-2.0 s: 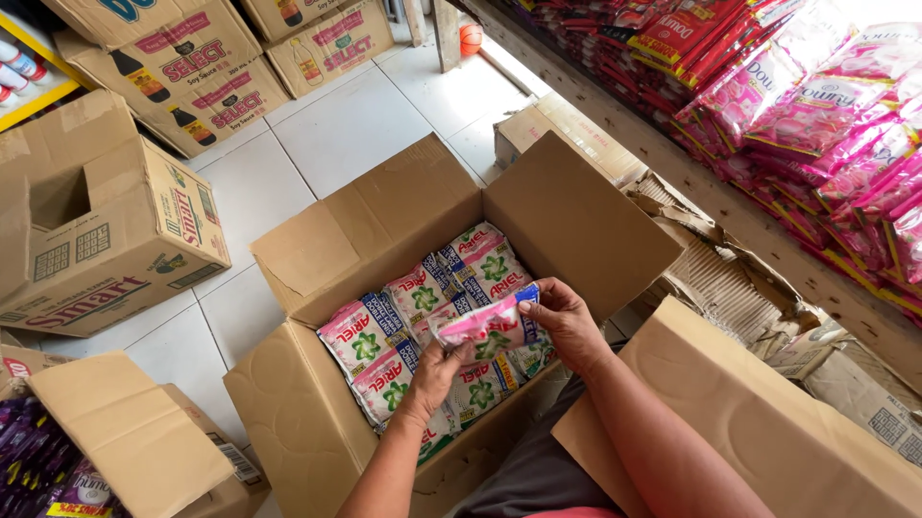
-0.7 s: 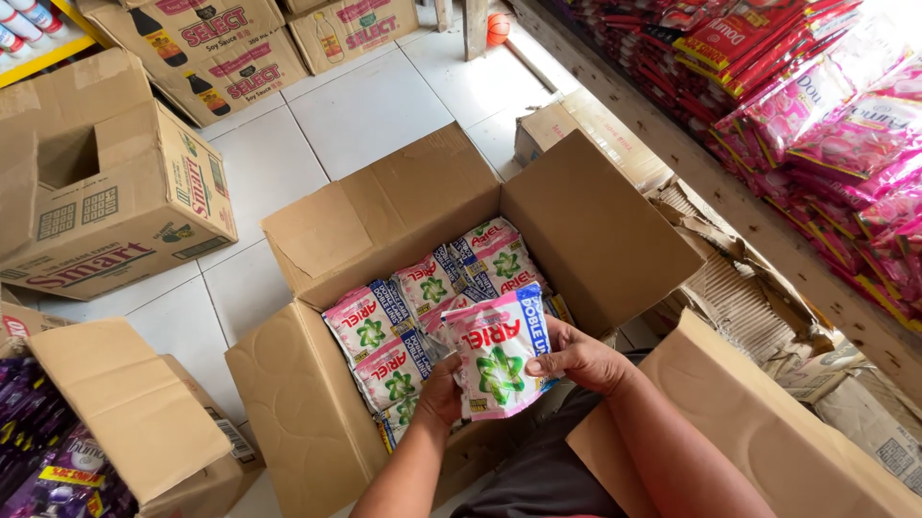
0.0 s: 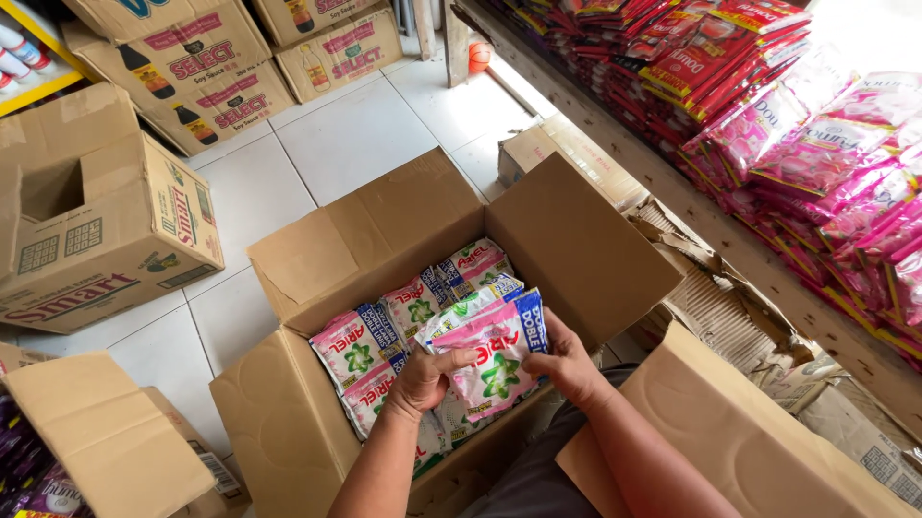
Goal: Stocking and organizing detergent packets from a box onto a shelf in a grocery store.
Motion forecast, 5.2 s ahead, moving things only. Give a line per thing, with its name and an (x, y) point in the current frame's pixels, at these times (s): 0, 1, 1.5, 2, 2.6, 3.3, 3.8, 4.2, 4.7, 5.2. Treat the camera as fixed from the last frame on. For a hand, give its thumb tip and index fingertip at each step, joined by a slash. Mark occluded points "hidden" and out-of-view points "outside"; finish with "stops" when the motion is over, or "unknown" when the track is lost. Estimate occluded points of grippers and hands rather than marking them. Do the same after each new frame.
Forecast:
pink Ariel detergent sachet strip: (487, 354) (493, 349) (513, 358) (509, 330) (510, 333) (505, 342) (514, 363) (515, 374) (517, 364) (500, 303)
left hand: (469, 356)/(474, 320) (455, 345)/(410, 301) (510, 368)/(506, 343) (486, 313)/(494, 308) (466, 364)/(516, 391) (467, 350)/(477, 312) (477, 371)/(486, 346) (437, 325)/(479, 324) (506, 368)/(502, 343) (458, 309)/(485, 294)
right hand: (527, 363)/(517, 319) (525, 348)/(529, 328) (535, 323)/(552, 306) (560, 319)/(527, 317) (540, 354)/(528, 312) (529, 351)/(535, 305) (531, 358)/(530, 317) (537, 364)/(530, 315) (532, 330)/(555, 326) (573, 305)/(510, 335)

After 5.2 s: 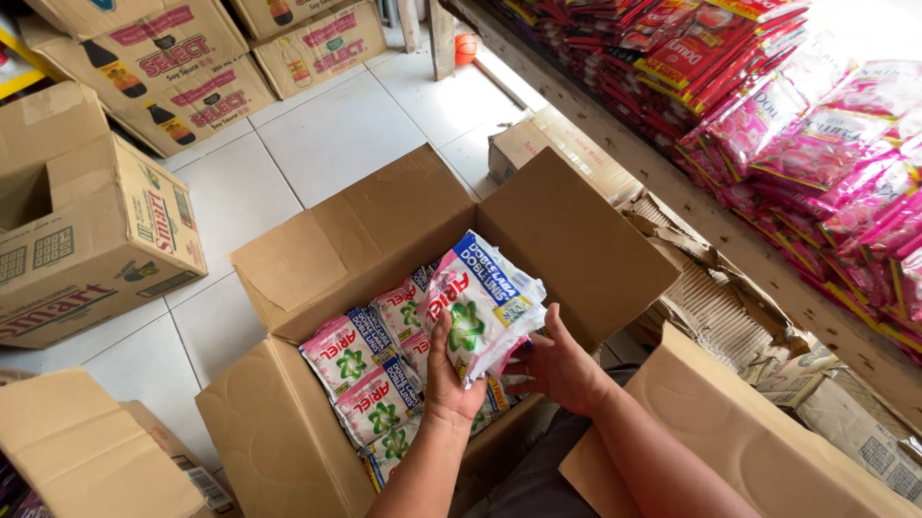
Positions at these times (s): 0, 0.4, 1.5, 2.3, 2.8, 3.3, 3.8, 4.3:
pink Ariel detergent sachet strip: (483, 307) (507, 323) (502, 322) (560, 319) (763, 345) outside hidden outside
left hand: (438, 315)/(467, 297) (487, 350)/(470, 328) (426, 315)/(434, 310) (516, 289)/(521, 276) (682, 333)/(708, 260) outside outside outside
right hand: (557, 307)/(494, 339) (533, 325)/(540, 297) (537, 331)/(535, 306) (600, 349)/(635, 293) (838, 421)/(874, 326) outside unknown

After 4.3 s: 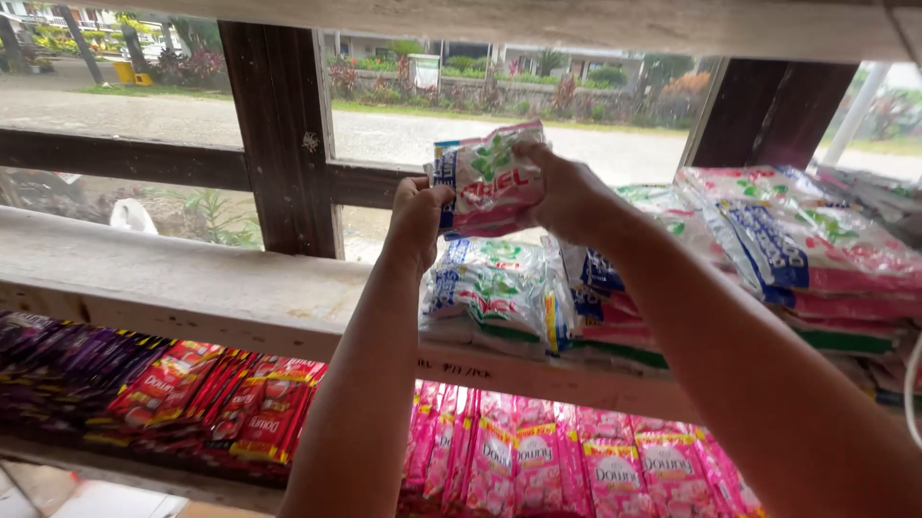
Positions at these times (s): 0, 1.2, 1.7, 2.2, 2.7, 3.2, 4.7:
pink Ariel detergent sachet strip: (490, 181) (465, 260) hidden hidden hidden hidden hidden
left hand: (448, 188)/(440, 182) (414, 244)/(416, 242) outside outside outside outside outside
right hand: (520, 223)/(516, 148) (469, 295)/(461, 249) outside outside outside outside outside

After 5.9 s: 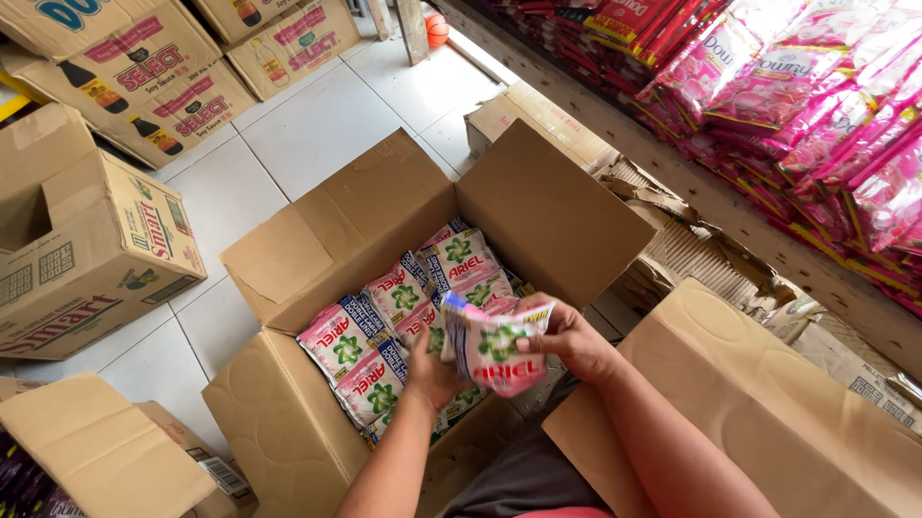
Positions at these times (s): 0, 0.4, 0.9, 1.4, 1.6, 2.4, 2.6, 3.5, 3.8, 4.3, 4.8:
pink Ariel detergent sachet strip: (497, 345) (494, 339) (488, 331) (490, 317) (492, 318) (502, 334) (501, 335) (494, 304) (490, 299) (476, 315) (480, 334)
left hand: (424, 321)/(468, 340) (451, 331)/(468, 320) (454, 336)/(473, 305) (476, 339)/(477, 323) (471, 356)/(481, 332) (420, 317)/(481, 310) (490, 347)/(496, 324) (415, 313)/(463, 309) (459, 343)/(507, 358) (394, 310)/(439, 290) (460, 351)/(465, 312)
right hand: (520, 345)/(517, 320) (520, 334)/(514, 308) (511, 318)/(511, 292) (511, 331)/(509, 298) (511, 330)/(509, 303) (516, 311)/(527, 297) (512, 310)/(527, 297) (524, 324)/(525, 280) (527, 321)/(522, 272) (513, 329)/(517, 291) (510, 345)/(503, 302)

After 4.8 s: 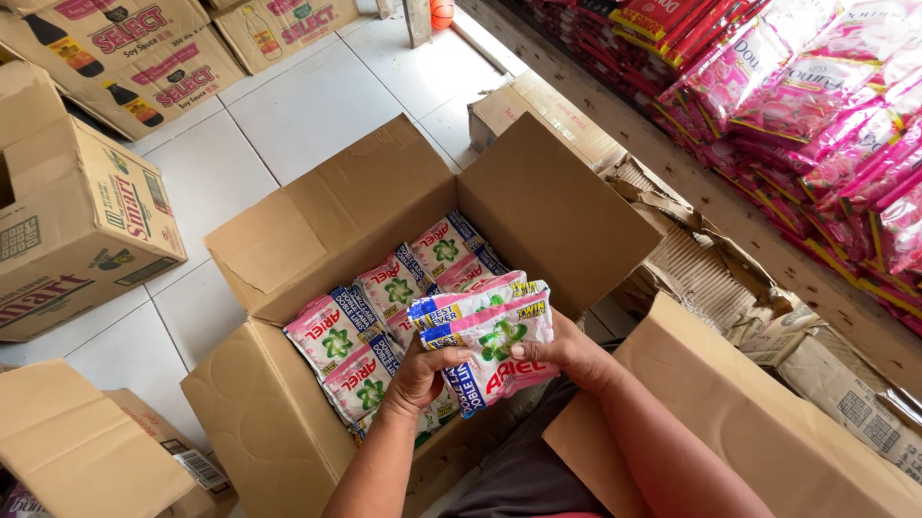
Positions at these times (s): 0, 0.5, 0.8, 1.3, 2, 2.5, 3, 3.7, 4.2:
pink Ariel detergent sachet strip: (487, 340) (493, 357) (497, 357) (503, 341) (486, 317) (521, 291) (627, 293) outside outside
left hand: (462, 354)/(468, 313) (387, 312)/(429, 321) (415, 304)/(477, 321) (467, 344)/(479, 320) (482, 341)/(479, 316) (492, 330)/(478, 265) (599, 347)/(594, 262) outside outside
right hand: (516, 351)/(507, 303) (521, 379)/(501, 306) (524, 367)/(511, 303) (515, 329)/(525, 292) (513, 335)/(515, 296) (568, 313)/(574, 269) (728, 361)/(706, 280) outside unknown

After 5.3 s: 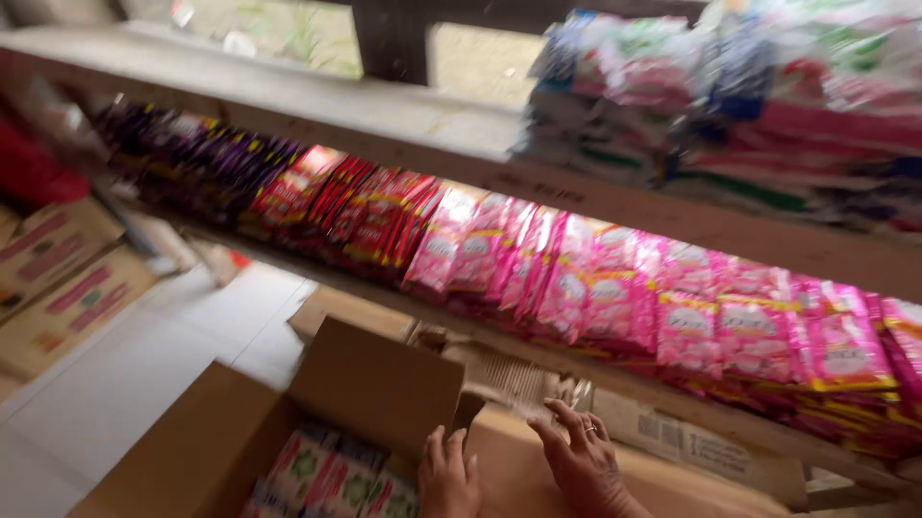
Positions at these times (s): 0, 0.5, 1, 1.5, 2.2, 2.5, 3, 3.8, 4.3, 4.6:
left hand: (469, 459)/(458, 421) outside/(429, 506) outside outside outside outside outside outside outside outside
right hand: (553, 438)/(536, 416) (473, 478)/(458, 462) outside outside outside outside (352, 515)/(344, 484) (338, 517)/(338, 499) (349, 493)/(362, 455) outside/(330, 497)

